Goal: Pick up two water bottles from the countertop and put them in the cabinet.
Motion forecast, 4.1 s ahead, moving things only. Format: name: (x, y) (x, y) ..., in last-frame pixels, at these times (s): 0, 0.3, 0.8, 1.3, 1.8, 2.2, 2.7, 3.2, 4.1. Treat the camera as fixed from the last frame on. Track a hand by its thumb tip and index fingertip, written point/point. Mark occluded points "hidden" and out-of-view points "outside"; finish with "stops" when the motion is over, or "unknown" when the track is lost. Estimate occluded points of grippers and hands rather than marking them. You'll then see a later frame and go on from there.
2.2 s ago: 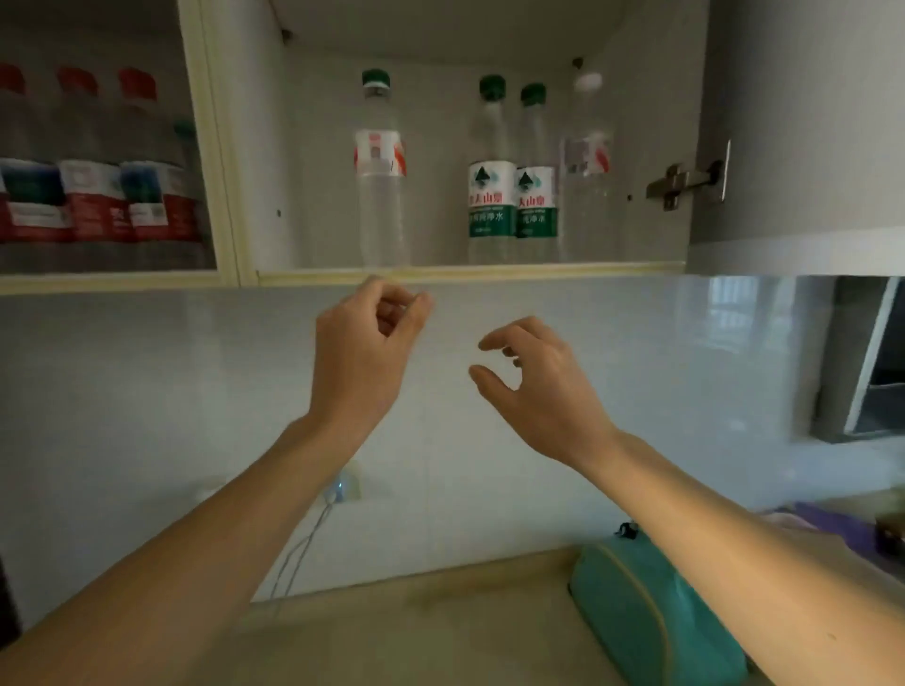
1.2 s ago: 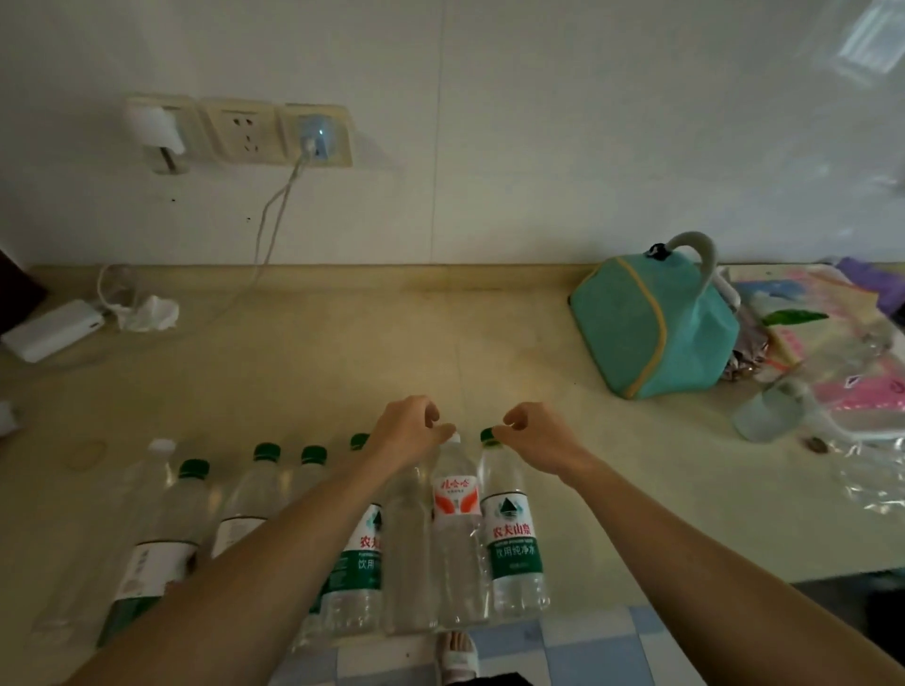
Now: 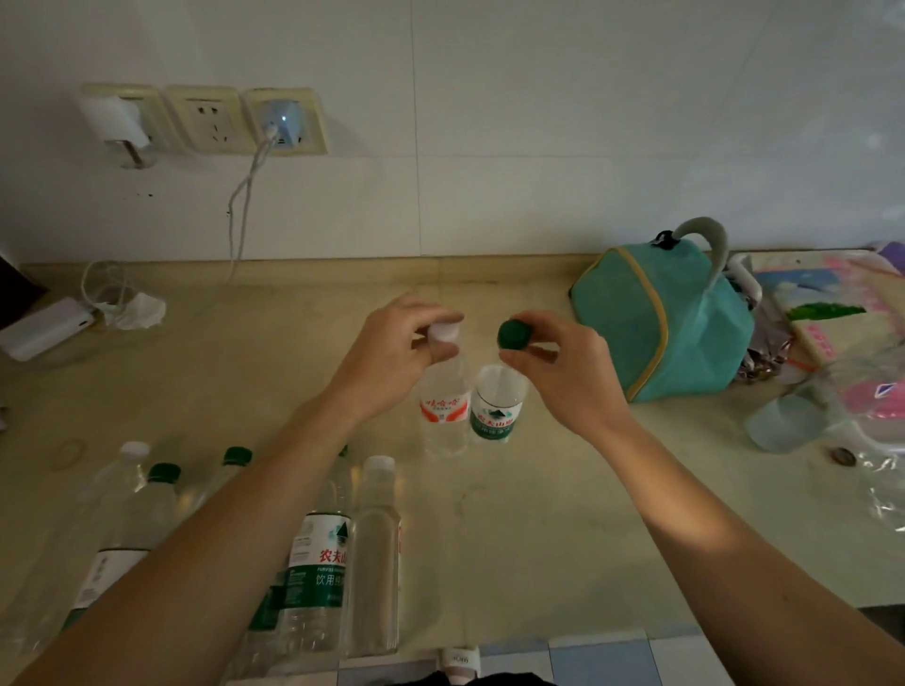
white-capped bottle with red and white label: (444, 399) (456, 382) (466, 379) (459, 379) (439, 378) hidden hidden hidden hidden
green-label bottle with yellow neck ring: (499, 393) (515, 390) (520, 383) (516, 386) (522, 377) (632, 114) hidden hidden hidden
left hand: (452, 345)/(461, 312) (460, 341)/(465, 305) (470, 353)/(472, 314) (482, 416)/(443, 357) (461, 408)/(429, 362) (470, 184)/(397, 81) unknown
right hand: (505, 352)/(509, 324) (516, 352)/(523, 322) (511, 365)/(527, 327) (490, 424)/(517, 383) (496, 410)/(522, 375) (551, 209)/(591, 158) unknown

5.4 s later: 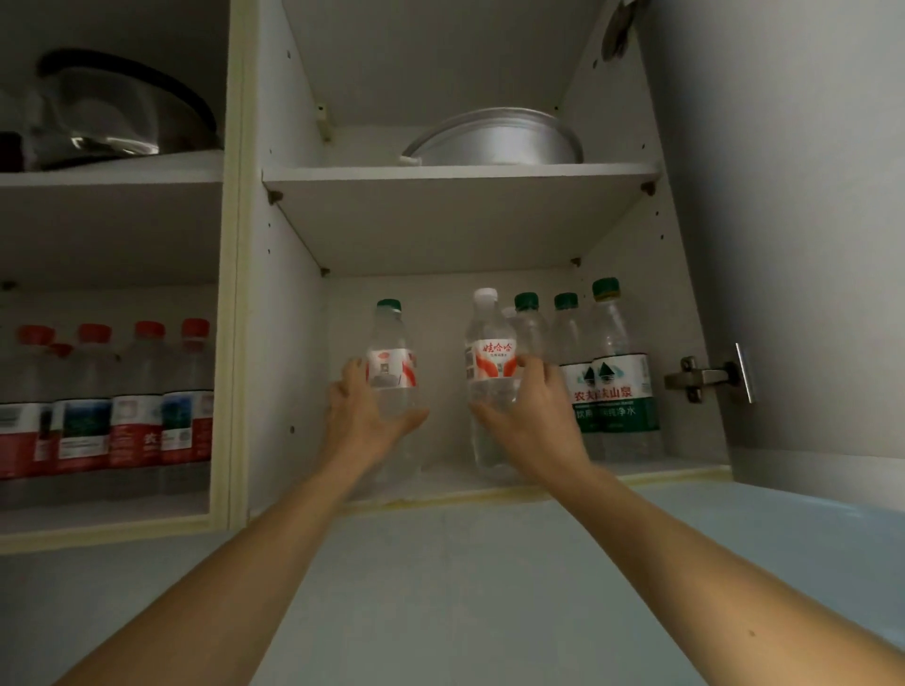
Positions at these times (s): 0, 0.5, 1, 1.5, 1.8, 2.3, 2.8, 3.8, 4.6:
white-capped bottle with red and white label: (493, 382) (460, 381) (407, 388) (389, 392) (383, 391) (386, 393) (373, 392) (371, 384) (371, 384)
green-capped bottle with red and white label: (392, 389) (391, 387) (359, 390) (352, 391) (348, 389) (348, 393) (346, 392) (336, 390) (336, 390)
green-capped bottle with green and white label: (532, 354) (532, 354) (532, 354) (532, 354) (532, 354) (532, 354) (532, 354) (532, 354) (521, 380)
left hand: (428, 414)/(369, 364) (421, 417)/(378, 346) (386, 415)/(327, 353) (375, 413)/(323, 362) (374, 418)/(326, 349) (354, 442)/(349, 340) (339, 431)/(346, 345) (345, 414)/(335, 346) (544, 359)/(503, 334)
right hand: (472, 402)/(513, 358) (437, 418)/(465, 376) (399, 428)/(419, 390) (396, 432)/(389, 412) (391, 430)/(383, 407) (390, 430)/(397, 339) (382, 432)/(384, 343) (386, 411)/(394, 338) (584, 381)/(617, 321)

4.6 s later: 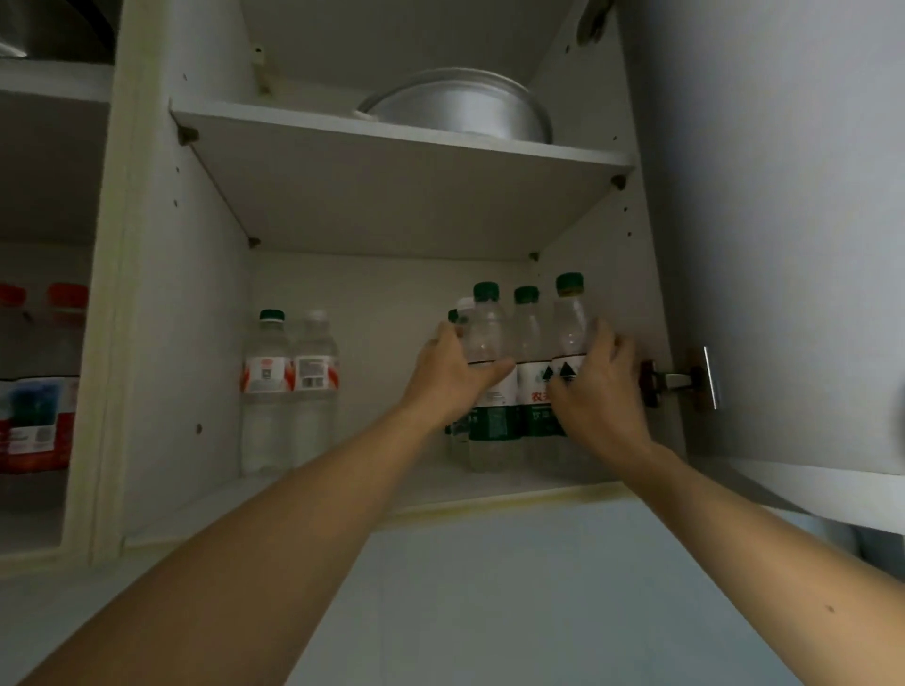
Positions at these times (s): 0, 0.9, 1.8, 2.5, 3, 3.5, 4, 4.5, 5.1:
green-label bottle with yellow neck ring: (575, 372) (465, 382) (423, 386) (420, 385) (406, 389) (407, 388) (401, 389) (413, 378) (413, 378)
green-capped bottle with green and white label: (491, 379) (400, 384) (368, 385) (366, 386) (363, 389) (363, 391) (359, 391) (374, 381) (374, 381)
white-capped bottle with red and white label: (464, 347) (464, 347) (464, 347) (464, 347) (464, 347) (464, 347) (464, 347) (464, 347) (493, 379)
left hand: (513, 357)/(468, 328) (421, 395)/(390, 351) (382, 397)/(366, 375) (374, 423)/(381, 320) (378, 424)/(380, 330) (381, 423)/(379, 330) (388, 417)/(382, 322) (426, 391)/(413, 306) (501, 344)/(469, 333)
right hand: (554, 382)/(591, 320) (451, 392)/(462, 368) (414, 395)/(429, 384) (405, 402)/(431, 376) (393, 405)/(420, 382) (393, 407)/(421, 381) (411, 396)/(415, 386) (530, 383)/(549, 332) (521, 394)/(552, 347)

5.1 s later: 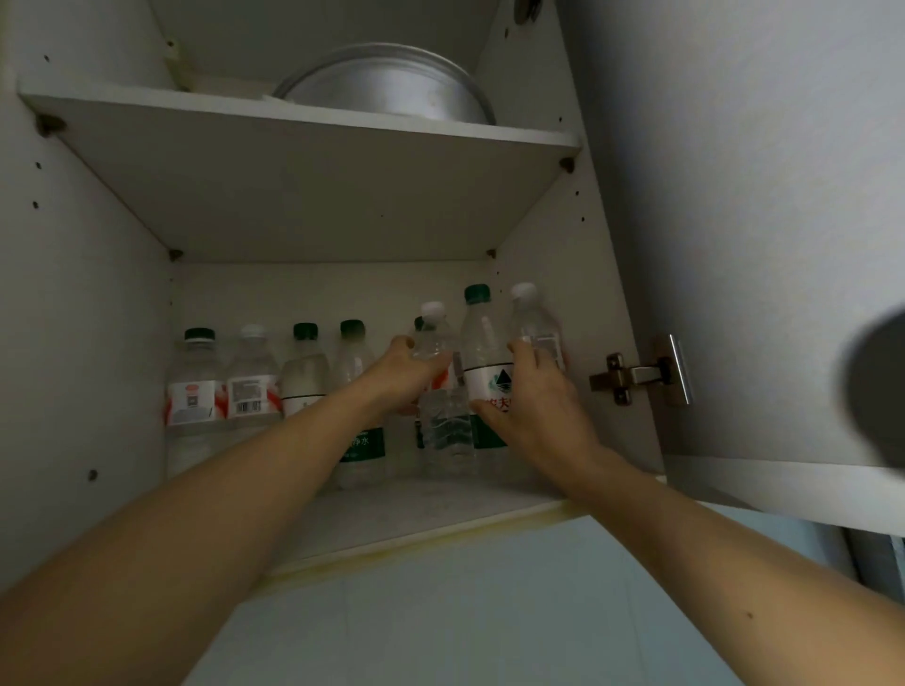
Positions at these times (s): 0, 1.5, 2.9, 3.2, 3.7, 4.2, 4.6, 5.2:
green-capped bottle with green and white label: (488, 382) (328, 400) (278, 401) stops
white-capped bottle with red and white label: (537, 361) (537, 361) (530, 371) (524, 372) (494, 383) (457, 391) (449, 392) (443, 393)
white-capped bottle with red and white label: (441, 388) (259, 406) (207, 407) stops
left hand: (452, 348)/(419, 339) (283, 387)/(276, 386) (463, 405)/(446, 320) (461, 422)/(446, 343) (456, 424)/(443, 340) (432, 429)/(421, 339) (419, 427)/(412, 337) (419, 434)/(412, 336)
right hand: (476, 401)/(507, 346) (311, 438)/(339, 391) (494, 365)/(533, 321) (503, 384)/(533, 345) (483, 403)/(492, 378) (446, 410)/(466, 380) (450, 423)/(453, 392) (441, 427)/(456, 386)

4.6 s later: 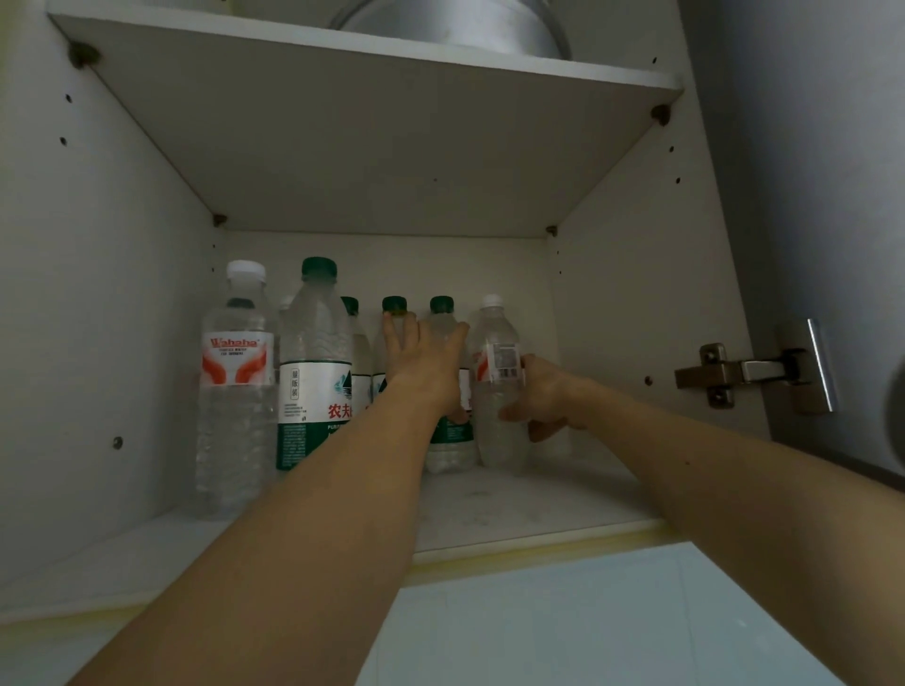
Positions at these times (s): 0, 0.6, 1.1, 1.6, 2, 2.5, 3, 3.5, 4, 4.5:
green-capped bottle with green and white label: (315, 378) (315, 378) (315, 378) (317, 371) (407, 368) (548, 371) (545, 375) (537, 377) (534, 362) (534, 362)
left hand: (463, 417)/(460, 319) (462, 425)/(459, 318) (431, 318)/(431, 263) (250, 441)/(231, 410) (231, 426)/(233, 419) (228, 438)/(228, 429) (251, 445)/(235, 441) (241, 436)/(219, 426) (244, 434)/(240, 423) outside
right hand: (497, 416)/(501, 382) (487, 419)/(505, 375) (454, 370)/(465, 372) (273, 414)/(311, 368) (376, 408)/(399, 371) (527, 410)/(552, 385) (535, 420)/(555, 391) (517, 411)/(530, 398) (375, 403)/(421, 364) outside

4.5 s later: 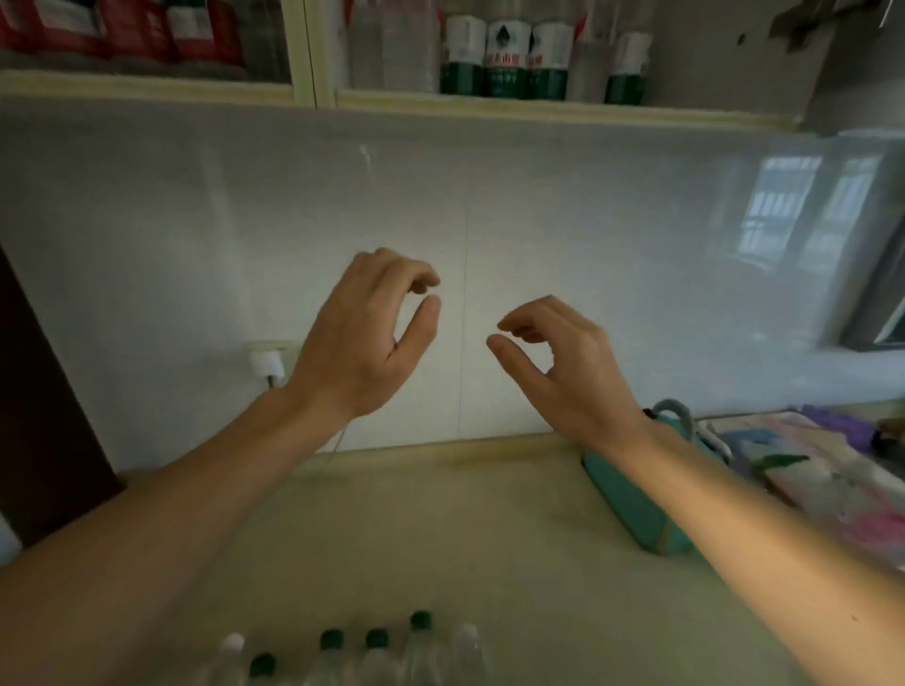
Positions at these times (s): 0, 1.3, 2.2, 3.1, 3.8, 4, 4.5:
green-capped bottle with green and white label: (421, 661) outside (443, 624) (435, 627) (443, 429) (451, 253) outside
clear bottle with wide white cap: (471, 661) outside (490, 615) (491, 621) (535, 465) (632, 290) outside
left hand: (430, 297)/(429, 286) (434, 628)/(419, 607) (445, 590)/(444, 552) (465, 653)/(424, 610) (473, 464)/(423, 402) (483, 319)/(422, 249) (553, 1)/outside
right hand: (496, 339)/(504, 330) (454, 646)/(468, 640) (478, 594)/(487, 556) (477, 666)/(488, 606) (494, 486)/(523, 441) (531, 334)/(573, 289) outside/(640, 11)

